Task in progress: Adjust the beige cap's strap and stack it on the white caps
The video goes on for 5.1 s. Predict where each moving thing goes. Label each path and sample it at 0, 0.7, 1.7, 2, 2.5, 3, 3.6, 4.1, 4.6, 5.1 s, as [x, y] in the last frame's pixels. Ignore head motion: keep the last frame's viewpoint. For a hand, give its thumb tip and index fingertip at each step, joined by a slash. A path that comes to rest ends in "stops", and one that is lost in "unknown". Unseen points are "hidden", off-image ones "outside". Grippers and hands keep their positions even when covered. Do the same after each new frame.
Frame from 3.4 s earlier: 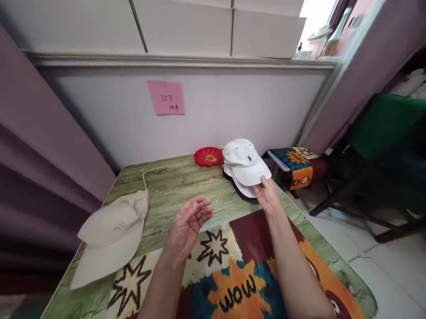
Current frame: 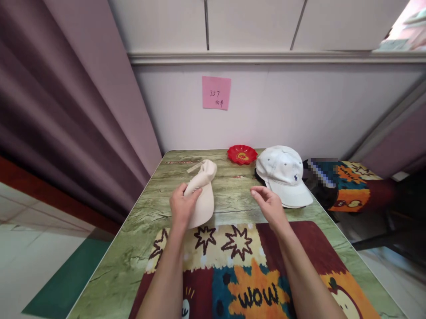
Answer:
beige baseball cap: [193, 197] [249, 198] [235, 209] [234, 211] [233, 212] [232, 207] [235, 206] [238, 204] stops
right hand: [252, 191]/[250, 190] [269, 194]/[262, 186] [262, 202]/[260, 204] [252, 200]/[248, 200] [247, 201]/[243, 192] [236, 203]/[240, 205] [241, 197]/[239, 203] [245, 195]/[240, 198] [255, 190]/[252, 196] [247, 196]/[246, 201]

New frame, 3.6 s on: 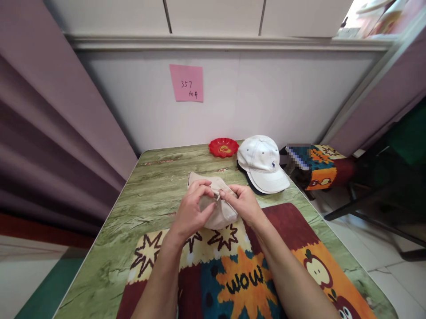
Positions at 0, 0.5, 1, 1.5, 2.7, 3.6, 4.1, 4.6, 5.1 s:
left hand: [212, 202]/[214, 201] [219, 199]/[220, 191] [212, 194]/[213, 188] [217, 195]/[213, 190] [219, 199]/[217, 194] [214, 198]/[211, 194] [216, 199]/[213, 195] [218, 200]/[216, 197] [202, 197]/[197, 201]
right hand: [219, 192]/[219, 199] [222, 190]/[218, 194] [232, 184]/[230, 190] [225, 190]/[224, 195] [223, 196]/[222, 199] [227, 197]/[225, 199] [225, 198]/[222, 199] [224, 199]/[222, 202] [228, 199]/[226, 205]

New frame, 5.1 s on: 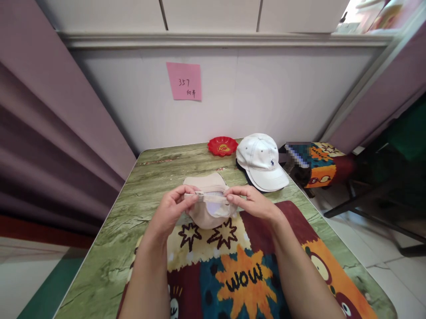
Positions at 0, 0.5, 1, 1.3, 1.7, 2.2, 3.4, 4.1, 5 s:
beige baseball cap: [210, 200] [208, 200] [208, 201] [208, 201] [207, 201] [208, 202] [202, 205] [203, 208] [209, 215]
left hand: [200, 197]/[195, 200] [196, 200]/[192, 201] [203, 205]/[199, 205] [205, 206]/[202, 205] [207, 204]/[203, 204] [207, 204]/[202, 204] [184, 203]/[187, 203] [186, 203]/[188, 202] unknown
right hand: [226, 198]/[225, 204] [224, 194]/[223, 199] [215, 202]/[216, 204] [215, 202]/[217, 206] [212, 203]/[217, 207] [212, 202]/[216, 206] [221, 215]/[218, 205] [226, 202]/[218, 204] [243, 179]/[224, 176]

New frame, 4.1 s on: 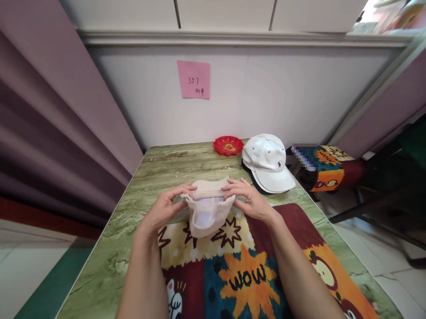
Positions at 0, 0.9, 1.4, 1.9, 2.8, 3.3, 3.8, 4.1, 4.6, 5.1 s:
beige baseball cap: [209, 206] [216, 212] [227, 211] [220, 207] [205, 179] [212, 171] [266, 135] [275, 148] [271, 153] [271, 154]
right hand: [232, 200]/[224, 202] [250, 178]/[232, 175] [283, 177]/[245, 169] [256, 173]/[236, 170] [245, 174]/[224, 175] [240, 179]/[236, 174] [290, 163]/[292, 158] [290, 170]/[291, 167] [288, 174]/[289, 172] [289, 177]/[294, 173]

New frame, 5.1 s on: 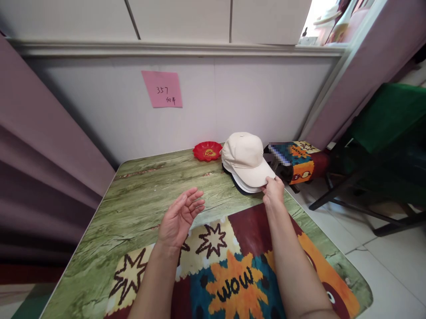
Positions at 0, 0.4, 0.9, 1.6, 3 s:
beige baseball cap: [246, 158] [246, 158] [245, 159] [242, 160] [238, 163]
left hand: [188, 196]/[195, 190] [187, 196]/[193, 190] [187, 196]/[192, 191] [184, 197]/[189, 192] [204, 201]/[206, 202]
right hand: [265, 177]/[270, 173] [269, 177]/[277, 175] [251, 177]/[265, 168] [242, 182]/[261, 168] [195, 211]/[191, 217]

